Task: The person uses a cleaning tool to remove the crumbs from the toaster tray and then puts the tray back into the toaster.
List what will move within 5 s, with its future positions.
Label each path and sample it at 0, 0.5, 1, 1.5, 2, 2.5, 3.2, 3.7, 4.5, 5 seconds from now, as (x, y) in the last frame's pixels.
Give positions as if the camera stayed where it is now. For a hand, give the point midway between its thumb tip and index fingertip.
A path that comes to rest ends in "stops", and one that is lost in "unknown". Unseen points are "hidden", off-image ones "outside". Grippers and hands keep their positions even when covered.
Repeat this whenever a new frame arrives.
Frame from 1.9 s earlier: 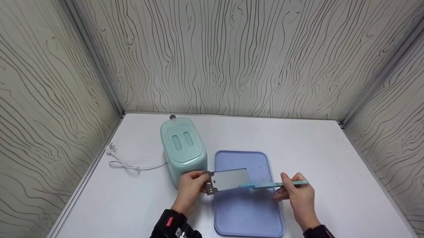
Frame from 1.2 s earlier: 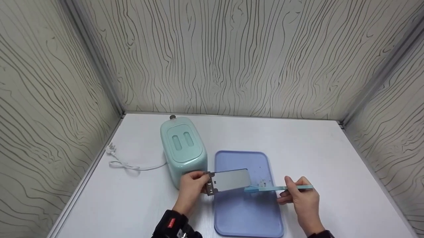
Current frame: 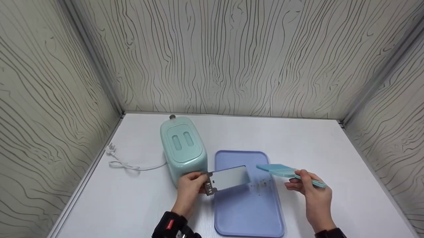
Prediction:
metal crumb tray: (228, 179) (235, 185) (239, 190) (238, 193) (235, 192) (233, 188) stops
teal hand brush: (285, 172) (270, 164) (249, 164) (244, 170) (253, 170) (266, 170) (275, 169) (277, 168) (269, 158) (250, 159)
left hand: (214, 181) (220, 185) (223, 186) (223, 186) (221, 186) (218, 186) stops
right hand: (303, 176) (288, 168) (269, 167) (260, 170) (269, 172) (281, 171) (288, 172) (291, 171) (284, 164) (267, 163)

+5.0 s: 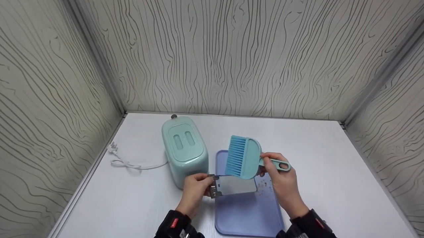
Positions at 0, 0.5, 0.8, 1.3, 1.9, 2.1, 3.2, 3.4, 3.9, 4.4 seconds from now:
metal crumb tray: (234, 186) (233, 192) (222, 194) (226, 186) (231, 184) (231, 184) (230, 184) (231, 184) (223, 185) (213, 189)
teal hand brush: (250, 159) (237, 170) (238, 172) (252, 172) (268, 173) (271, 174) (278, 170) (274, 167) (247, 168) (236, 179)
right hand: (267, 163) (253, 170) (254, 172) (266, 172) (281, 173) (283, 173) (291, 171) (287, 168) (264, 169) (251, 177)

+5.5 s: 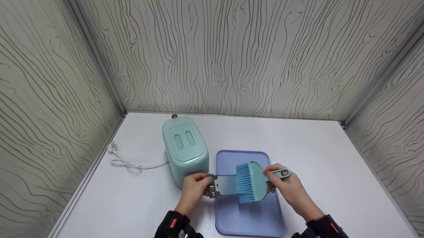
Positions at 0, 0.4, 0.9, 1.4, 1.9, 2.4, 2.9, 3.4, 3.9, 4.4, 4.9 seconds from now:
teal hand brush: (257, 181) (268, 182) (273, 182) (279, 177) (276, 173) (268, 175) (268, 184) (273, 186) (278, 182) (303, 165) (321, 173)
right hand: (270, 178) (280, 178) (284, 178) (290, 175) (293, 176) (285, 178) (287, 184) (291, 186) (296, 184) (321, 173) (335, 182)

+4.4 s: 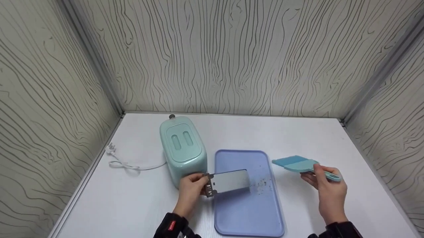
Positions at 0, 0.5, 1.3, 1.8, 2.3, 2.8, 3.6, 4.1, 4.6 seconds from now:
metal crumb tray: (228, 182) (229, 182) (229, 180) (230, 179) (235, 168) (240, 161) (241, 151) (234, 156) (233, 156)
teal hand brush: (301, 166) (319, 173) (318, 180) stops
left hand: (214, 183) (214, 183) (215, 182) (215, 182) (220, 178) (228, 174) (237, 178) (244, 187) (241, 186)
right hand: (320, 172) (334, 180) (333, 199) (332, 199) (312, 181) (255, 186) (247, 183) (253, 176) (254, 176)

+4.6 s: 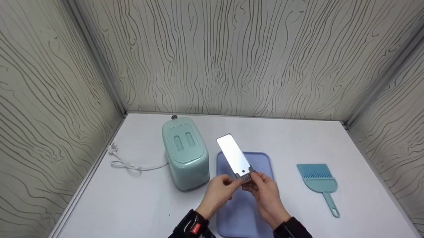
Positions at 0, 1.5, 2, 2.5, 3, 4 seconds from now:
metal crumb tray: (235, 157) (237, 164) (229, 173) (212, 189) (202, 195) (194, 193)
mint green toaster: (186, 153) (186, 152) (174, 151) (168, 149) stops
left hand: (243, 188) (176, 141) (166, 140) (159, 139) stops
right hand: (256, 178) (258, 182) (250, 190) (231, 203) (220, 211) (212, 207)

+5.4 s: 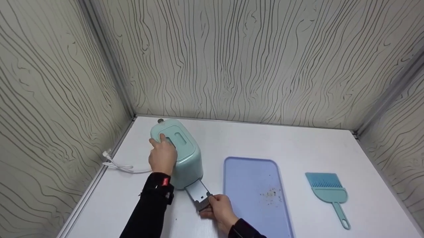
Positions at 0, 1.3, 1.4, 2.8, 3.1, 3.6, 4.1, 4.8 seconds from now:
left hand: (170, 143) (178, 144) stops
right hand: (214, 203) (212, 195) (212, 194) (209, 191) (209, 191) (209, 190) (209, 190) (214, 183)

